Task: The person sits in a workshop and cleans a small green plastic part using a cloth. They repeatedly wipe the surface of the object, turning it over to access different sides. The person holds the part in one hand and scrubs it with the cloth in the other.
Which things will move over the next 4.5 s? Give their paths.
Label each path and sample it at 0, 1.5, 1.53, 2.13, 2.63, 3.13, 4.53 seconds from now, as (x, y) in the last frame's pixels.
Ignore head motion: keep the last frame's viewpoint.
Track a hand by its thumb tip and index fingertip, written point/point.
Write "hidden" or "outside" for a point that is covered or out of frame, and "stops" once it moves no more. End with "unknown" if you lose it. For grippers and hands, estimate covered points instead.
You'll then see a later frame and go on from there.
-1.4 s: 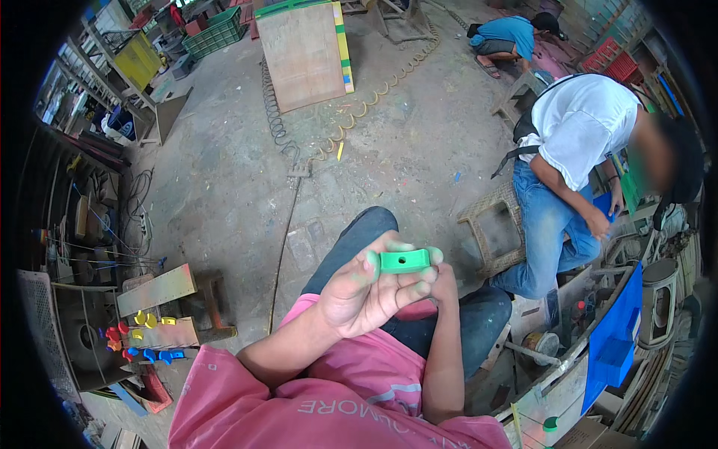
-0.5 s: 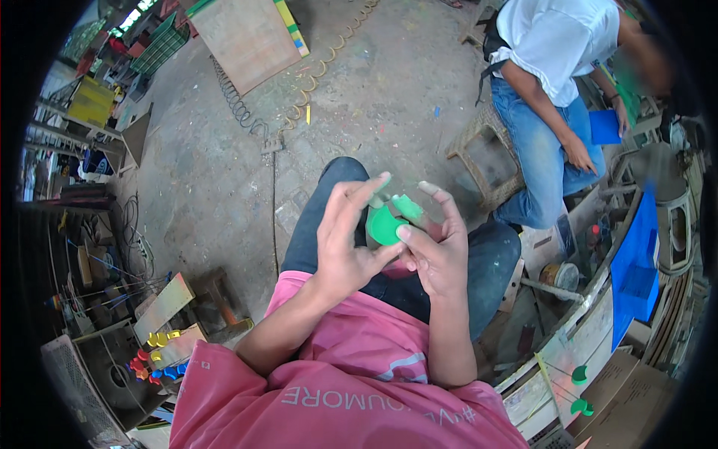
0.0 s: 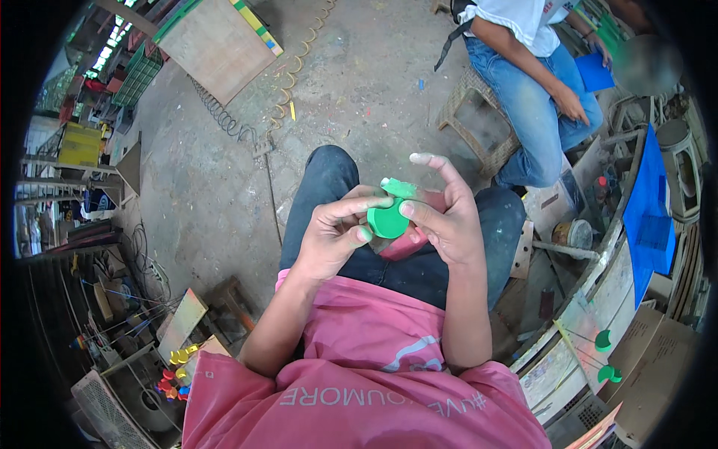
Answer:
green crescent-shaped part: (387, 219) (340, 184) (339, 182) (340, 187) (336, 197) (328, 208) (346, 243)
small green-stained sanding cloth: (399, 189) (364, 184) (364, 185) (364, 197) (359, 215) (346, 242) (423, 221)
left hand: (374, 236)/(388, 201) (347, 200)/(339, 175) (347, 199)/(339, 175) (341, 203)/(338, 176) (337, 211)/(334, 181) (326, 224)/(324, 192) (342, 260)/(345, 213)
right hand: (404, 205)/(416, 164) (372, 209)/(360, 174) (371, 211)/(359, 177) (369, 220)/(359, 185) (371, 233)/(355, 200) (379, 245)/(352, 221) (424, 238)/(406, 207)

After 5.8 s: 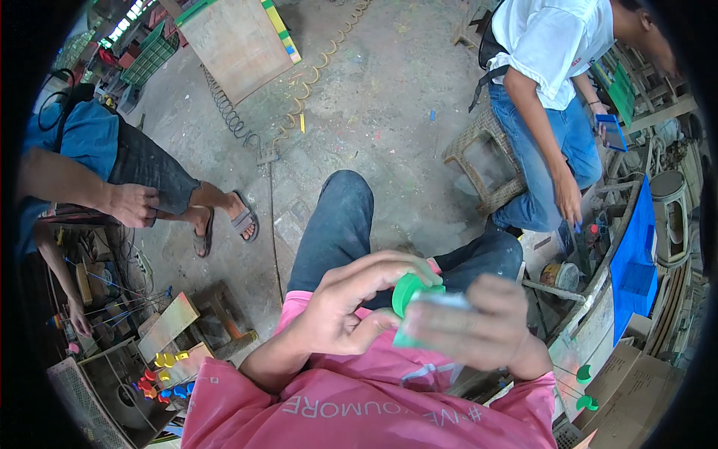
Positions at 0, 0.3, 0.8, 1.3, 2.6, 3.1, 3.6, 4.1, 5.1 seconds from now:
green crescent-shaped part: (413, 293) (410, 302) (410, 301) (417, 307) (421, 317) (415, 310) (404, 282) (411, 295) (411, 311)
small green-stained sanding cloth: (431, 317) (437, 304) (436, 297) (437, 318) (449, 300) (495, 287) (426, 294) (442, 287) (441, 303)
left hand: (408, 316)/(416, 274) (406, 324)/(421, 278) (405, 328)/(422, 283) (411, 340)/(424, 287) (412, 341)/(434, 292) (405, 335)/(423, 288) (394, 317)/(397, 256) (402, 323)/(406, 255) (403, 338)/(424, 275)
right hand: (437, 328)/(418, 323) (440, 331)/(420, 323) (444, 317)/(426, 308) (457, 315)/(431, 313) (466, 319)/(443, 315) (492, 297)/(487, 280) (438, 307)/(425, 288) (438, 327)/(412, 315) (443, 319)/(427, 309)

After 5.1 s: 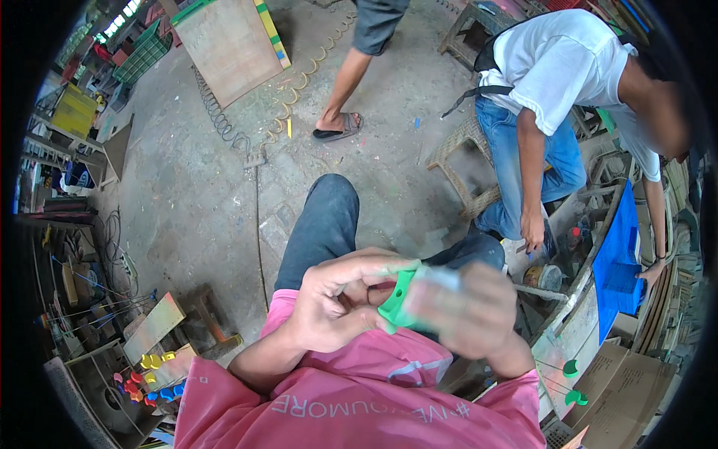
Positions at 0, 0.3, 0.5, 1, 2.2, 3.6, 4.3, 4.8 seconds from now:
green crescent-shaped part: (401, 299) (401, 302) (398, 299) (398, 301) (392, 297) (378, 261) (365, 262) (392, 251)
small green-stained sanding cloth: (429, 292) (426, 317) (422, 317) (429, 310) (426, 308) (514, 257) (428, 266) (419, 245)
left hand: (393, 326)/(412, 264) (389, 333)/(413, 270) (390, 333)/(411, 267) (386, 317)/(409, 264) (383, 320)/(404, 262) (369, 287)/(373, 218) (388, 260)/(384, 242) (398, 267)/(401, 225)
right hand: (431, 309)/(415, 297) (429, 317)/(412, 311) (427, 320)/(410, 313) (425, 328)/(408, 323) (430, 317)/(414, 311) (505, 275)/(501, 242) (417, 266)/(413, 260) (410, 243)/(423, 232)

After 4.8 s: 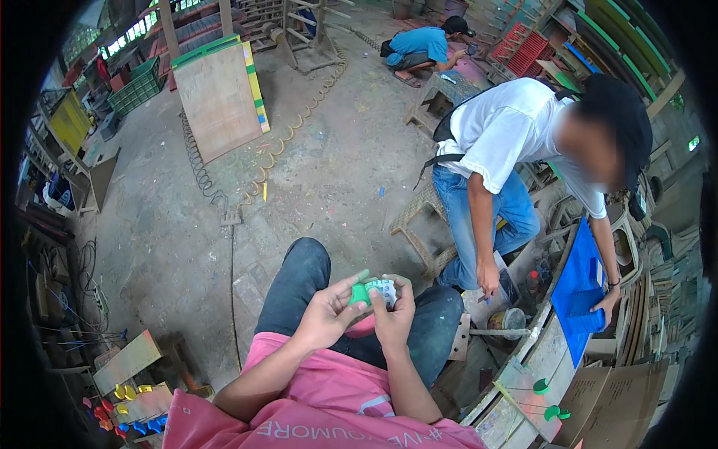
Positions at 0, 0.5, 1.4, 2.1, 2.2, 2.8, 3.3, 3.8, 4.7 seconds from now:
green crescent-shaped part: (359, 295) (362, 292) (336, 280) (337, 267) (338, 267) (345, 272) (344, 273) (346, 272) (319, 300)
small green-stained sanding cloth: (381, 291) (384, 288) (376, 274) (375, 257) (369, 260) (365, 260) (368, 261) (377, 258) (349, 262)
left hand: (365, 308)/(366, 274) (364, 310)/(360, 281) (345, 291)/(339, 275) (344, 280)/(339, 268) (345, 282)/(343, 268) (344, 282)/(346, 267) (343, 282)/(346, 264) (344, 281)/(348, 266) (315, 310)/(320, 275)
right hand: (374, 289)/(384, 280) (374, 289)/(381, 282) (370, 276)/(371, 278) (368, 258)/(363, 259) (363, 260)/(359, 266) (356, 259)/(357, 260) (358, 263)/(360, 258) (364, 259)/(371, 249) (333, 271)/(363, 240)

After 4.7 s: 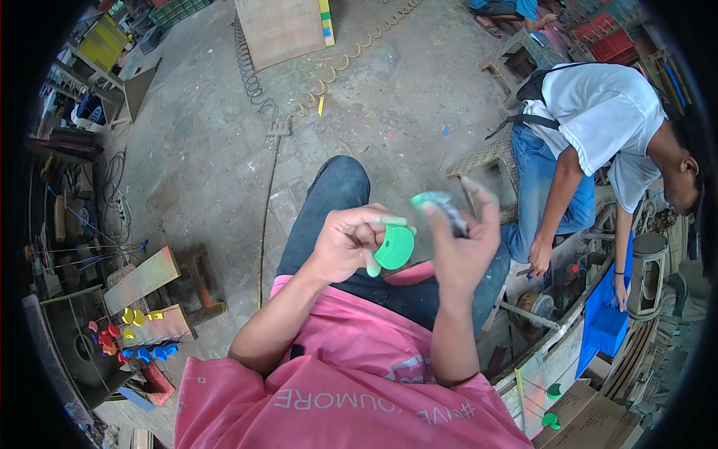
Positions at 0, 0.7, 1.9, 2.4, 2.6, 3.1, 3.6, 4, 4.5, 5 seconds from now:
green crescent-shaped part: (394, 247) (404, 243) (407, 251) (407, 241) (407, 240) (415, 249) (428, 265) (416, 265) (398, 256) (393, 257)
small green-stained sanding cloth: (439, 209) (429, 249) (432, 254) (423, 261) (437, 244) (476, 208) (449, 269) (454, 270) (426, 273) (429, 260)
left hand: (388, 259)/(399, 216) (397, 279)/(396, 220) (401, 277)/(401, 223) (393, 268)/(394, 217) (396, 264)/(397, 215) (399, 266)/(404, 213) (409, 290)/(430, 235) (391, 248)/(436, 236) (344, 236)/(418, 247) (332, 226)/(407, 245)
right hand: (419, 216)/(459, 187) (415, 243)/(457, 199) (415, 249)/(460, 207) (415, 247)/(462, 210) (416, 243)/(464, 207) (451, 219)/(497, 185) (439, 255)/(487, 206) (436, 267)/(477, 231) (405, 263)/(457, 226) (405, 255)/(455, 226)

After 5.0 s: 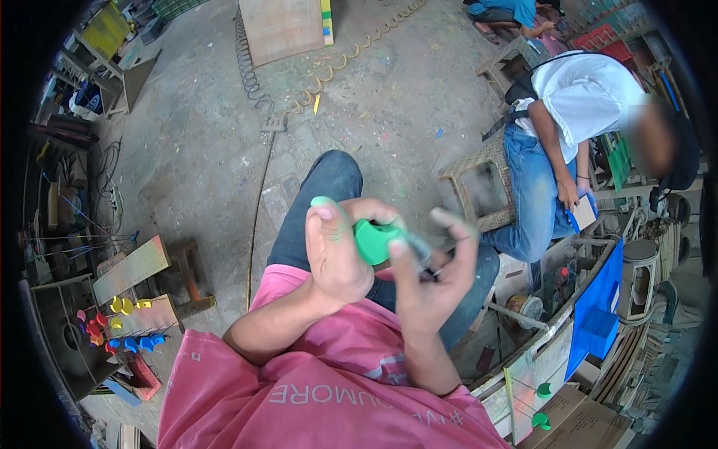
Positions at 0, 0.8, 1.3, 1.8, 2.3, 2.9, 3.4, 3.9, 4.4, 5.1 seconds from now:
green crescent-shaped part: (377, 241) (388, 238) (390, 241) (392, 251) (388, 248) (387, 246) (390, 255) (386, 252) (417, 240) (424, 248)
small green-stained sanding cloth: (415, 250) (423, 236) (429, 235) (451, 238) (419, 232) (417, 235) (417, 276) (471, 250) (473, 266) (426, 275)
left hand: (315, 202)/(393, 234) (330, 199)/(400, 232) (338, 190)/(404, 233) (315, 205)/(409, 249) (310, 219)/(386, 254) (327, 210)/(392, 250) (335, 227)/(399, 253) (345, 218)/(406, 243) (419, 251)/(438, 213) (417, 263)/(439, 223)
right hand: (390, 244)/(443, 216) (406, 234)/(453, 213) (415, 235)/(465, 214) (422, 239)/(473, 202) (400, 239)/(451, 201) (400, 242)/(462, 202) (394, 262)/(452, 218) (443, 240)/(498, 213) (448, 257)/(497, 227) (406, 267)/(473, 227)

